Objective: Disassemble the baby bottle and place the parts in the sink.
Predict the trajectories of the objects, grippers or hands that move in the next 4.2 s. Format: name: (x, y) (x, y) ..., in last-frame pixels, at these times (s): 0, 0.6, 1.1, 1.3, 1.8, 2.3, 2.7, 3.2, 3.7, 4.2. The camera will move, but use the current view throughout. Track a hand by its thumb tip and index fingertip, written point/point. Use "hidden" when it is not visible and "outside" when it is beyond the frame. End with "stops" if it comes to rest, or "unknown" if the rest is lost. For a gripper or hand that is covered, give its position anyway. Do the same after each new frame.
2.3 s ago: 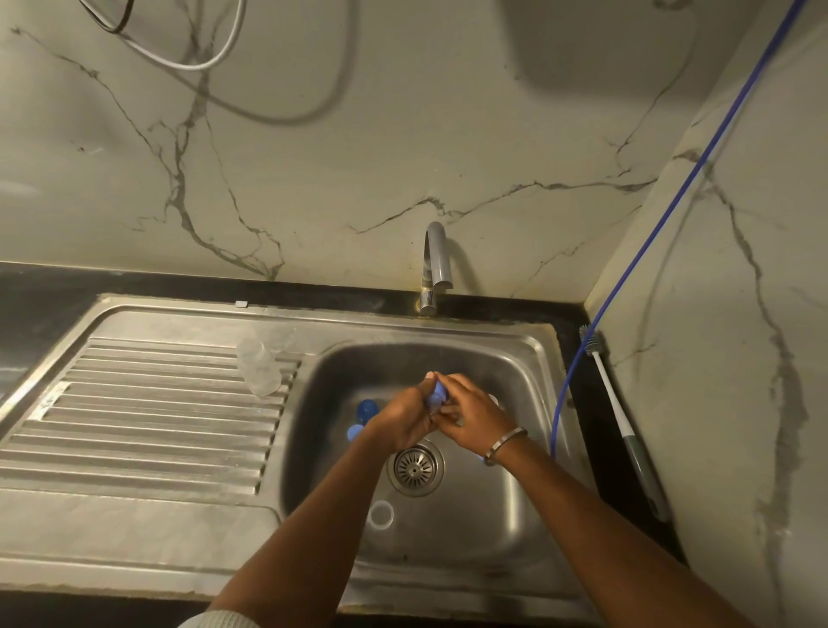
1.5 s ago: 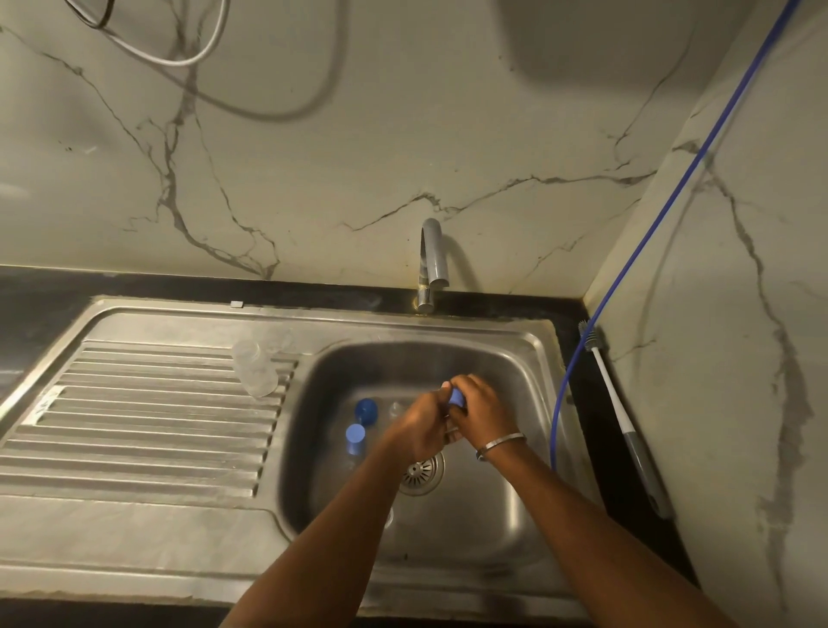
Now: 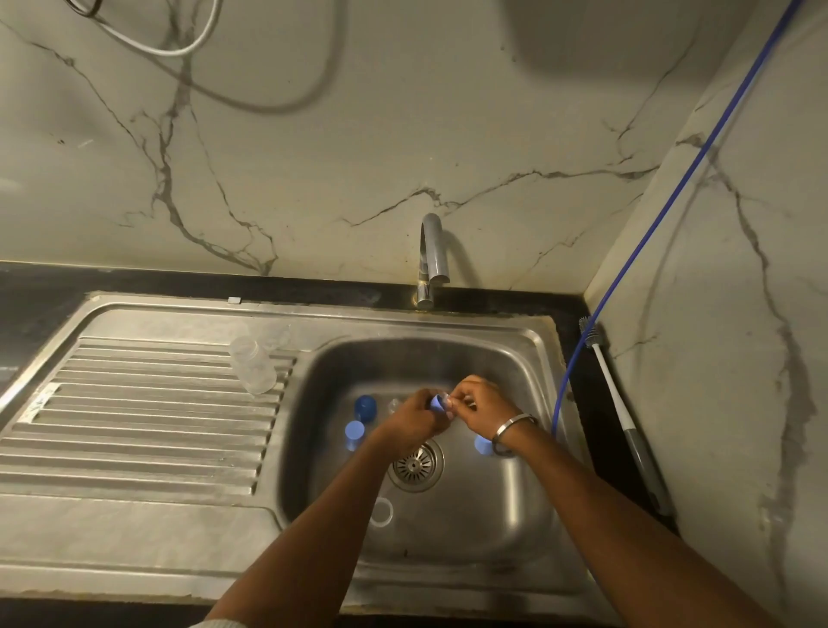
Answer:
blue bottle collar ring: (439, 403) (452, 436) (480, 484) (486, 492) (489, 499) (492, 506) stops
tall clear baby bottle: (252, 364) (252, 364) (252, 364) (252, 364) (252, 364) (252, 364) (252, 364) (252, 364) (295, 337) (439, 414)
left hand: (453, 418)/(450, 403) (460, 451)/(457, 438) (481, 498)/(468, 470) (487, 502)/(476, 479) (507, 525)/(492, 484) (458, 473)/(451, 454) (352, 400)/(350, 392) (213, 368)/(213, 356) (278, 352)/(277, 341) (378, 403)/(386, 389)
right hand: (449, 400)/(454, 407) (481, 425)/(485, 422) (491, 452)/(491, 444) (495, 454)/(495, 450) (496, 452)/(497, 452) (479, 443)/(473, 438) (361, 376)/(360, 368) (229, 366)/(223, 323) (275, 349)/(284, 320) (423, 419)/(439, 396)

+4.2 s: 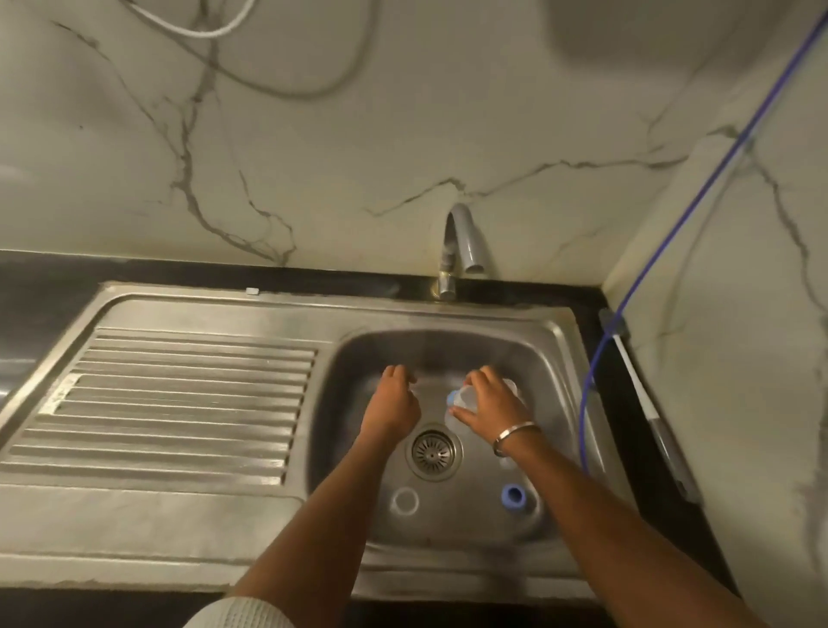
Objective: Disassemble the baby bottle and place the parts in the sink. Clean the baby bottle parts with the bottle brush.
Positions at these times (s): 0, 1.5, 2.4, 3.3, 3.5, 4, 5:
tall clear baby bottle: (464, 404) (499, 510) (508, 516) stops
left hand: (403, 393)/(410, 379) (426, 443)/(429, 421) (419, 444)/(424, 420) (409, 374)/(412, 358) (410, 351)/(410, 334) (411, 331)/(413, 313) (453, 379)/(454, 364)
right hand: (449, 408)/(465, 386) (497, 520)/(494, 480) (506, 517)/(497, 470) (457, 373)/(463, 363) (455, 347)/(458, 333) (459, 322)/(462, 306) (523, 374)/(517, 355)

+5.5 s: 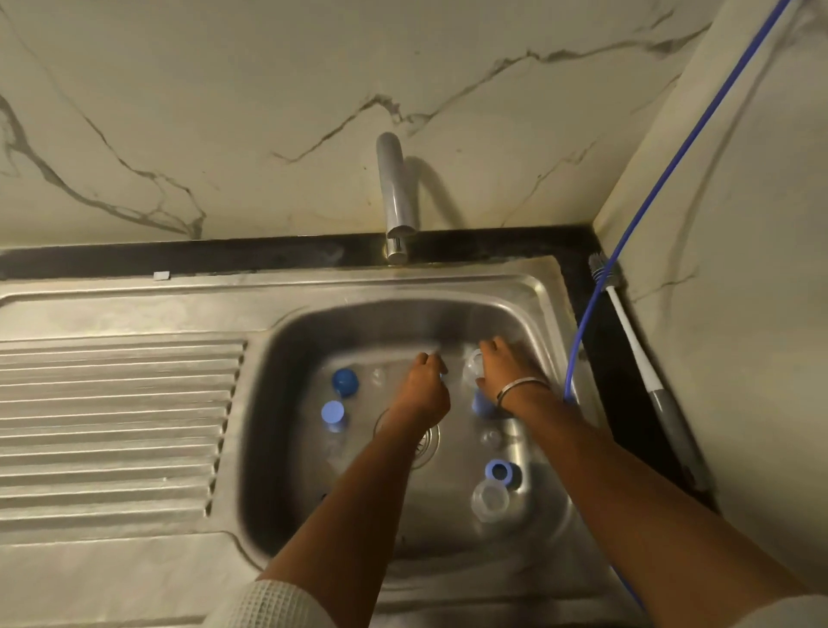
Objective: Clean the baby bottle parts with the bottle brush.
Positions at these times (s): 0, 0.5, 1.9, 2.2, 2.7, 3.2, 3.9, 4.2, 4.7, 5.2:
small clear printed baby bottle: (475, 365) (472, 369) (522, 366) (518, 371) (484, 363) (477, 358) (445, 351) (390, 348) (358, 358) (364, 367)
white and grey bottle brush: (648, 375) (648, 375) (648, 375) (655, 386) (650, 382) (655, 375) (581, 376) (550, 369) (510, 366) (486, 378)
left hand: (434, 382)/(441, 368) (454, 385)/(446, 353) (532, 395)/(521, 349) (530, 401)/(516, 353) (492, 389)/(481, 351) (485, 387)/(471, 344) (452, 389)/(436, 337) (398, 381)/(380, 326) (359, 390)/(353, 340) (355, 396)/(358, 346)
right hand: (481, 384)/(483, 351) (478, 369)/(481, 342) (664, 389)/(679, 360) (656, 432)/(679, 394) (646, 412)/(665, 405) (651, 395)/(666, 406) (615, 412)/(609, 379) (598, 400)/(582, 366) (561, 385)/(530, 357) (509, 393)/(495, 367)

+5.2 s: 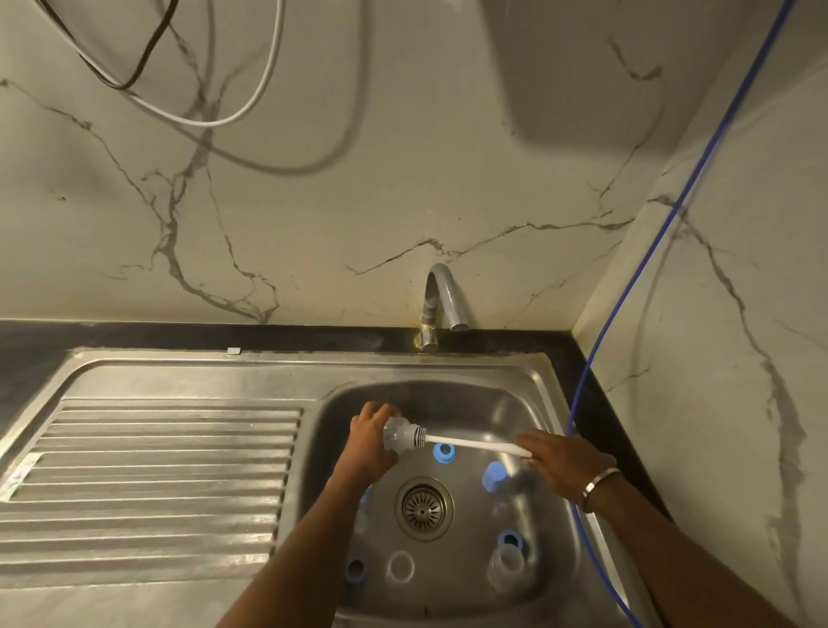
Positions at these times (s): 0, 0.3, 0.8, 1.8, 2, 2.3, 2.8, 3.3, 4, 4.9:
right hand: (524, 455)/(510, 436) (513, 467)/(508, 459) (508, 453)/(499, 436) (501, 458)/(507, 460) (501, 451)/(505, 456) (494, 467)/(503, 462) (499, 446)/(497, 448) (496, 448)/(498, 455) (499, 462)/(500, 446) (488, 449)/(501, 445)

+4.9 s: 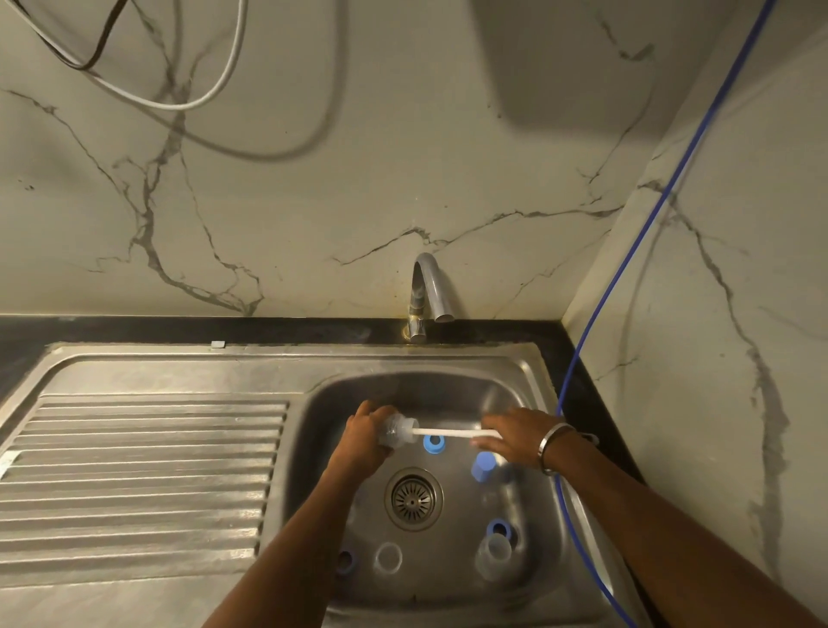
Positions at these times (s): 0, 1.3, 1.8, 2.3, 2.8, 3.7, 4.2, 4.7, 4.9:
white and grey bottle brush: (488, 434) (488, 438) (489, 435) (490, 441) (488, 440) (494, 442) (501, 436) (520, 429) (508, 435)
left hand: (393, 453)/(398, 413) (395, 456)/(398, 414) (394, 451)/(397, 410) (393, 457)/(398, 416) (386, 456)/(393, 420) (387, 451)/(398, 414) (390, 454)/(397, 416) (384, 466)/(374, 423) (397, 465)/(382, 427)
right hand: (475, 440)/(488, 435) (478, 440)/(484, 437) (478, 438)/(484, 442) (482, 443)/(485, 446) (488, 443)/(491, 443) (498, 441)/(497, 448) (505, 439)/(499, 431) (529, 436)/(517, 420) (515, 442)/(505, 430)

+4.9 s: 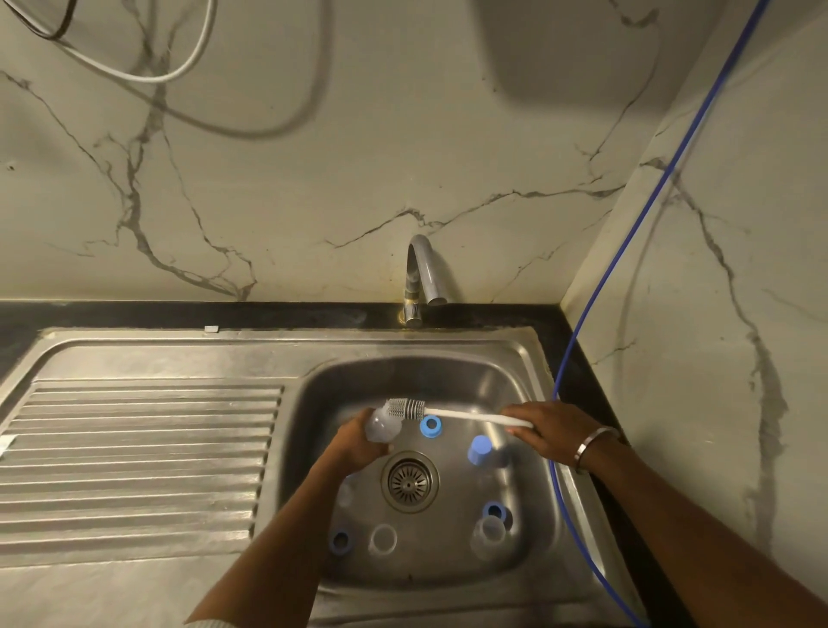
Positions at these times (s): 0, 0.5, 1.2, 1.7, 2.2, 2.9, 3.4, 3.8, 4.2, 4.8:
small clear printed baby bottle: (383, 423) (391, 418) (390, 412) (388, 414) (388, 413) (383, 411) (386, 408) (389, 406) stops
white and grey bottle brush: (502, 420) (489, 415) (480, 422) (481, 424) (482, 422) (487, 419) (489, 418) (488, 415) (483, 418) (490, 413)
left hand: (391, 449)/(377, 411) (402, 425)/(395, 423) (403, 427)/(387, 413) (402, 434)/(372, 407) (402, 434)/(372, 407) (396, 420)/(370, 406) (400, 429)/(371, 407) (401, 418)/(379, 406) (405, 427)/(381, 404) (402, 421)/(381, 397)
right hand: (509, 426)/(499, 414) (499, 418)/(491, 409) (491, 426)/(480, 410) (491, 432)/(481, 415) (487, 425)/(485, 419) (488, 420)/(482, 409) (489, 421)/(488, 415) (487, 418)/(476, 400) (482, 421)/(473, 405) (483, 415)/(480, 410)

